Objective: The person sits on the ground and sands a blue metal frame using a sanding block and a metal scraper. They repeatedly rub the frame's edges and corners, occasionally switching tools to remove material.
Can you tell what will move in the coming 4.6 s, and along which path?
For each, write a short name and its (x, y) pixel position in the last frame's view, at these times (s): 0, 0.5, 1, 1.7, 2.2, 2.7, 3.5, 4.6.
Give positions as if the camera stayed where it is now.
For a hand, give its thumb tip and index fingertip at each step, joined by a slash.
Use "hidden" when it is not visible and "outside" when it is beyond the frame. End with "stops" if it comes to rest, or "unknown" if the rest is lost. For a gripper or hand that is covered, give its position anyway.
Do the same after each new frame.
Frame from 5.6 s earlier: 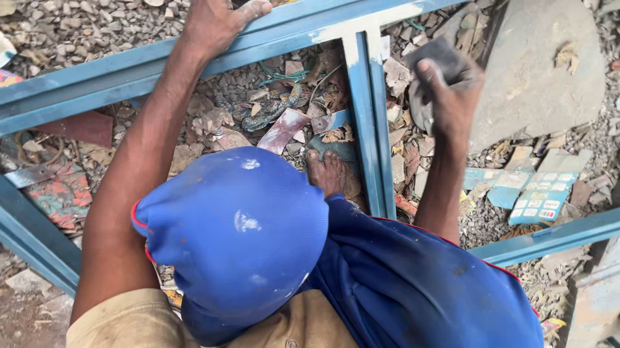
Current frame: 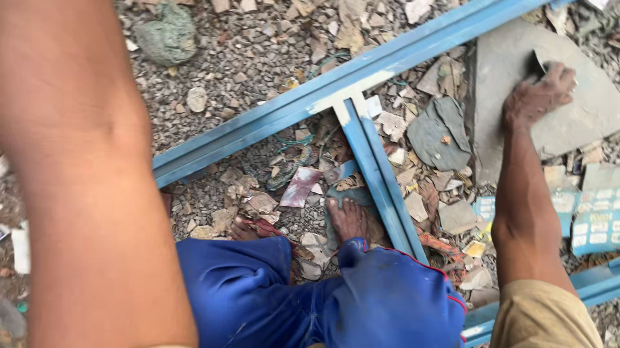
flat gray metal scraper: (539, 64) (541, 63) (544, 63) (538, 63) (536, 60) (536, 60) (537, 63) (447, 93)

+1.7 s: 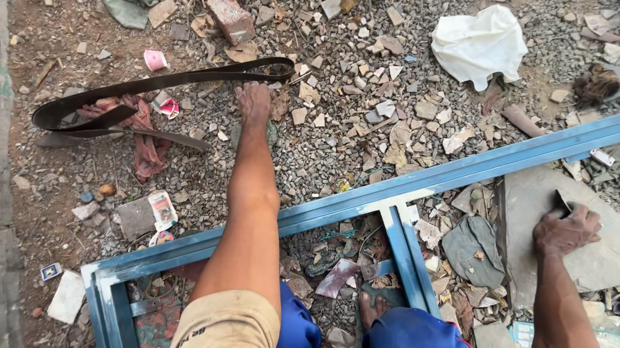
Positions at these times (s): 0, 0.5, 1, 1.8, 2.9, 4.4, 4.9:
flat gray metal scraper: (562, 203) (560, 200) (560, 201) (561, 203) (480, 218) (432, 206) (406, 204)
left hand: (267, 105)/(265, 95) (273, 80)/(270, 77) (268, 78)/(270, 79) (289, 64)/(284, 73) unknown
right hand: (562, 213)/(567, 203) (560, 210)/(567, 202) (560, 211)/(567, 201) (561, 210)/(568, 201) (481, 212)/(479, 213) (432, 202)/(443, 206) (415, 203)/(426, 205)

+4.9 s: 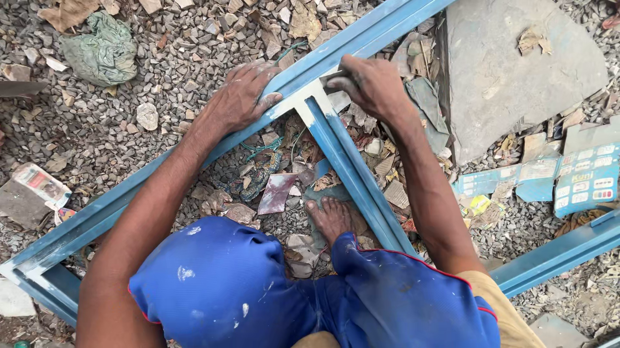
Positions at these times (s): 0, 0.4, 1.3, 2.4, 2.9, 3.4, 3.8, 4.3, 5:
flat gray metal scraper: (334, 79) (366, 72) (363, 111) (355, 109) (341, 96) (340, 95) (333, 94) (421, 138) (352, 152)
left hand: (280, 98)/(276, 70) (281, 96)/(276, 67) (283, 96)/(278, 67) (278, 93)/(271, 72) (277, 89)/(269, 65) (277, 85)/(268, 62) (276, 82)/(267, 57) (277, 85)/(257, 76) (283, 88)/(256, 77)
right hand: (344, 75)/(358, 74) (362, 66)/(367, 67) (361, 121)/(359, 122) (345, 105)/(341, 101) (343, 98)/(343, 98) (336, 89)/(332, 90) (326, 91)/(329, 91) (428, 137)/(420, 140) (348, 151)/(357, 152)

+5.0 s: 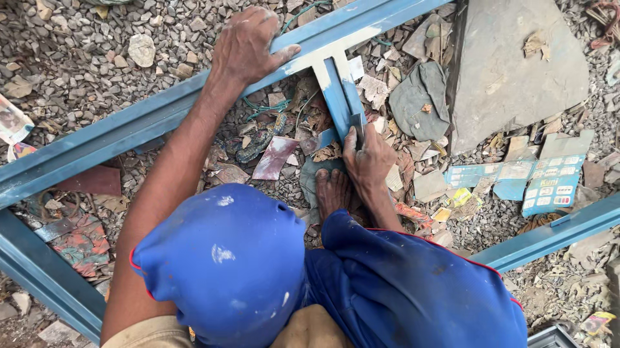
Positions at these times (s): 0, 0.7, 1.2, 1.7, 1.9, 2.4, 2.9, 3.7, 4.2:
flat gray metal scraper: (356, 130) (341, 78) (348, 73) (349, 78) (361, 105) (351, 65) (365, 112) (363, 116) (345, 79)
left hand: (297, 52)/(270, 34) (305, 57)/(282, 38) (310, 54)/(284, 39) (311, 50)/(285, 38) (308, 47)/(284, 35) (308, 49)/(286, 35) (306, 51)/(283, 38) (306, 52)/(280, 41) (309, 56)/(283, 46)
right hand: (353, 128)/(361, 131) (345, 87)/(350, 99) (347, 83)/(354, 79) (349, 92)/(355, 87) (351, 96)/(357, 89) (351, 85)/(365, 77) (354, 102)/(365, 95) (352, 94)/(362, 89) (342, 76)/(344, 73)

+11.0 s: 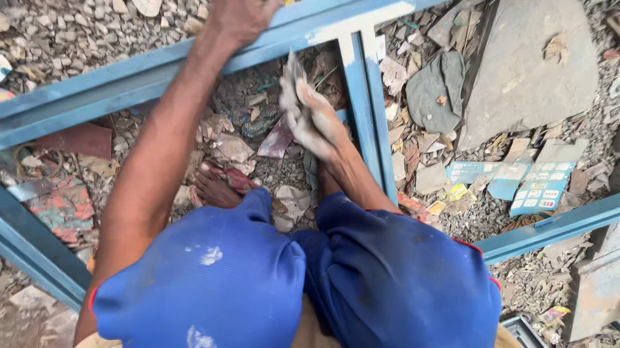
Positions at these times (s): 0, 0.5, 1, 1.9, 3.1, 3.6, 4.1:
flat gray metal scraper: (297, 77) (303, 66) (294, 88) (289, 75) (330, 57) (437, 92) (433, 98)
maroon and white sandpaper piece: (277, 139) (277, 139) (277, 139) (277, 139) (277, 139) (277, 139) (310, 158)
right hand: (304, 97)/(289, 92) (302, 58)/(290, 66) (307, 78)/(292, 74) (290, 78)/(290, 80) (313, 65)/(322, 64) (440, 83)/(473, 76) (333, 153)/(332, 142)

